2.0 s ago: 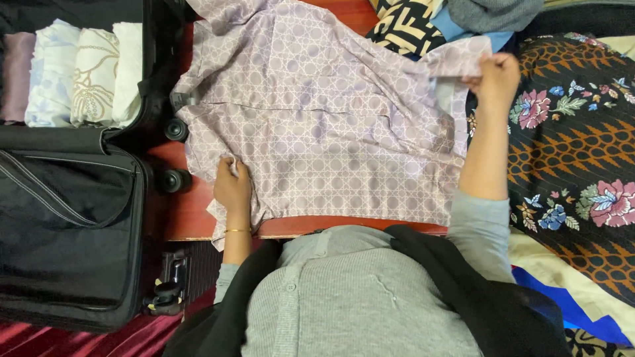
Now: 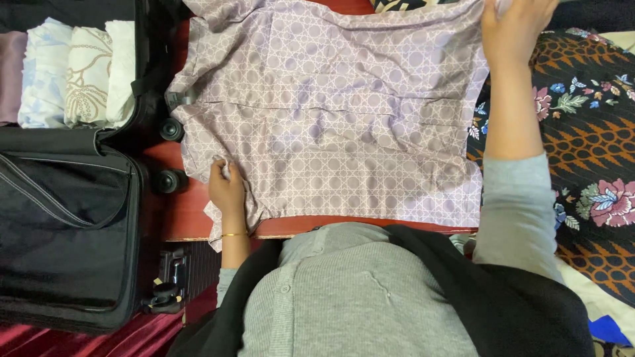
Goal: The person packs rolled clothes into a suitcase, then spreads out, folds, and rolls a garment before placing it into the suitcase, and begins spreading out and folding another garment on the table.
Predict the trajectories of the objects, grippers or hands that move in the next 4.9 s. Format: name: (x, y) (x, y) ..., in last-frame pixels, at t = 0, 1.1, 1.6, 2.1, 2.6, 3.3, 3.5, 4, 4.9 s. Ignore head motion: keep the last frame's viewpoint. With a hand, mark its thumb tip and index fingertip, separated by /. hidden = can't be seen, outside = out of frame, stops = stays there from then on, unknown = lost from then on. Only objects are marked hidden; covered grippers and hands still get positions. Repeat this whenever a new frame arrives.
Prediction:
lilac patterned shirt: (332, 111) (333, 111) (333, 110) (332, 104) (329, 109) (328, 106) (331, 109) (336, 124) (340, 94)
left hand: (231, 163)/(225, 163) (202, 159)/(200, 157) (204, 160)/(200, 157) (206, 159)/(200, 157) (207, 161)/(202, 159) (180, 160)/(179, 158) (191, 159)/(194, 159) (179, 210)/(184, 205) (216, 140)/(204, 134)

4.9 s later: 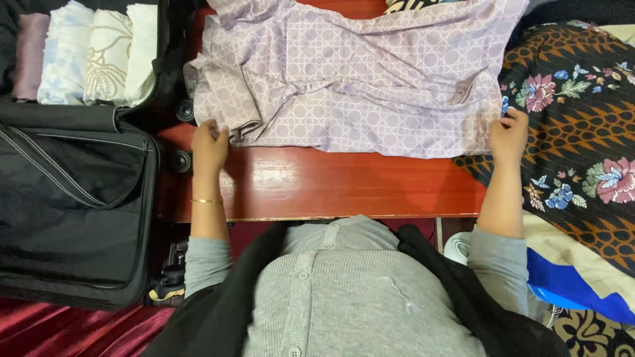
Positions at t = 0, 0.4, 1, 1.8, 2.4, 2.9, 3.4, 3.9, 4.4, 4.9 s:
lilac patterned shirt: (352, 84) (357, 86) (383, 109) (371, 116) (370, 114) (373, 105) stops
left hand: (225, 126)/(213, 120) (216, 121)/(192, 111) (226, 175)/(221, 171) (218, 160)/(213, 165) (212, 134)/(215, 137) (211, 143)/(209, 147) (229, 151)/(220, 153) (245, 155)/(223, 147) (229, 145)/(220, 147) (212, 117)/(213, 119)
right hand: (494, 121)/(507, 112) (486, 128)/(500, 131) (546, 139)/(556, 141) (525, 133)/(541, 121) (529, 101)/(537, 102) (530, 116)/(547, 120) (529, 124)/(543, 123) (528, 130)/(545, 121) (318, 151)/(323, 151) (297, 158)/(303, 162)

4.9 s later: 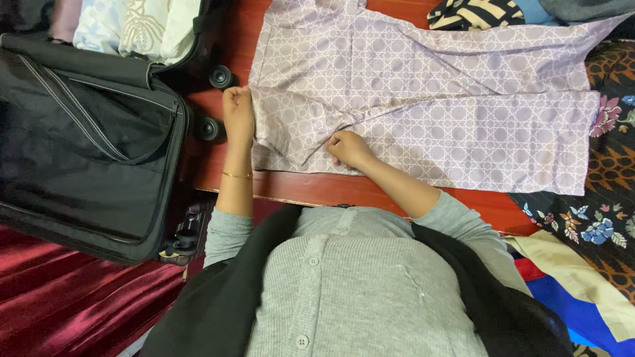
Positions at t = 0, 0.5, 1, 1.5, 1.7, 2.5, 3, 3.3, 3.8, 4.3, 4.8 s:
lilac patterned shirt: (417, 103) (418, 105) (415, 104) (415, 104) (415, 103) (419, 104) (420, 99) (423, 107) (413, 129) (407, 134) (408, 132)
left hand: (246, 90)/(246, 92) (257, 91)/(254, 83) (300, 146)/(277, 134) (299, 150)/(294, 141) (284, 141)/(269, 122) (282, 20)/outside outside (220, 26)/(222, 26) (251, 120)/(247, 117) (243, 126)/(242, 129) (246, 116)/(246, 121)
right hand: (325, 146)/(330, 150) (313, 142)/(316, 147) (363, 81)/(358, 83) (359, 93)/(368, 72) (358, 129)/(366, 103) (594, 42)/(625, 25) outside outside (576, 175)/(575, 164) (580, 182)/(580, 173) (571, 179)/(572, 170)

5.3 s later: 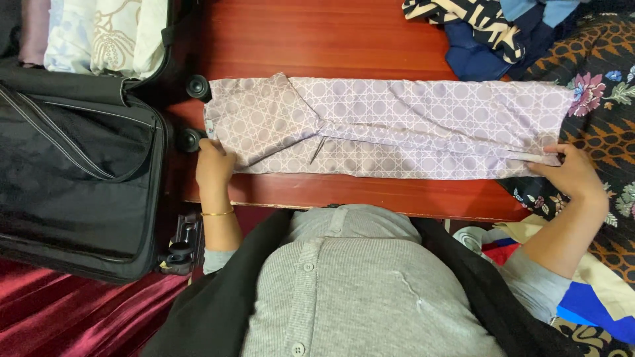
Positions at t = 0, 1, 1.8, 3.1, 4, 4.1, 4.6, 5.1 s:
lilac patterned shirt: (385, 127) (382, 129) (397, 131) (399, 132) (386, 71) (382, 74) (376, 78) (365, 70)
left hand: (232, 151)/(212, 142) (240, 140)/(210, 130) (276, 151)/(257, 133) (311, 152)/(304, 129) (299, 38)/(294, 9) (305, 44)/(298, 16) (322, 53)/(316, 26) (311, 46)/(307, 17)
right hand: (534, 166)/(550, 151) (579, 92)/(579, 105) (575, 113)/(595, 107) (549, 139)/(572, 144) (516, 150)/(518, 148) (509, 152)/(514, 146) (543, 126)/(563, 121) (541, 117)/(541, 128)

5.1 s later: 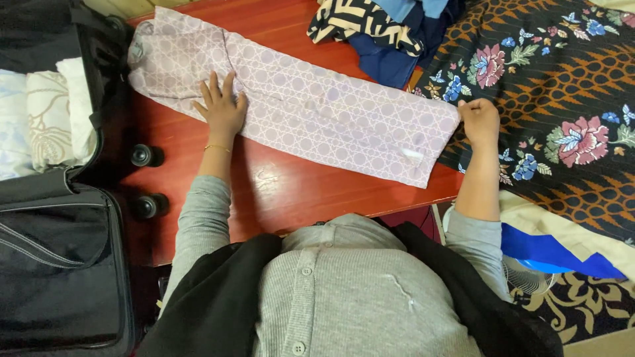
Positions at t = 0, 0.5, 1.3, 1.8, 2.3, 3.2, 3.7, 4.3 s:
lilac patterned shirt: (298, 105) (300, 105) (273, 94) (270, 96) (266, 91) (253, 95) (257, 103) (259, 103)
left hand: (243, 97)/(231, 74) (337, 139)/(343, 117) (348, 114)/(352, 108) (346, 118)/(330, 101) (334, 119)/(328, 93) (301, 136)/(295, 112) (307, 156)/(294, 134) (248, 114)/(227, 99)
right hand: (460, 102)/(464, 111) (436, 133)/(440, 137) (360, 116)/(375, 91) (372, 131)/(388, 108) (379, 116)/(389, 94) (367, 134)/(365, 129) (376, 131)/(372, 133) (339, 122)/(350, 114)

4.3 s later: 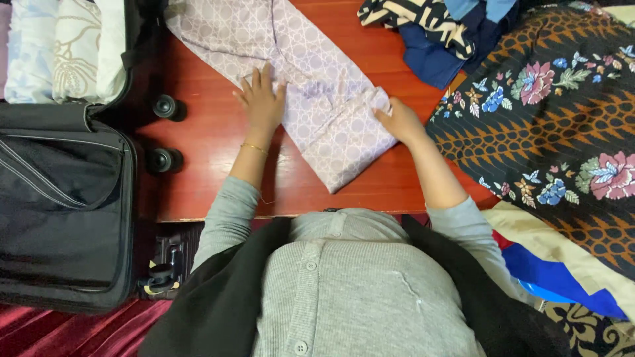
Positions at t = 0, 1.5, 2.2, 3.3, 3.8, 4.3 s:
lilac patterned shirt: (298, 74) (302, 107) (308, 106) (301, 98) stops
left hand: (284, 83)/(266, 63) (334, 202)/(322, 171) (296, 167)/(297, 168) (283, 159)/(289, 162) (283, 157)/(288, 161) (284, 155)/(286, 158)
right hand: (374, 111)/(386, 105) (372, 168)/(361, 146) (371, 139)/(370, 135) (378, 142)/(377, 140) (384, 132)/(377, 133) (382, 139)/(377, 126)

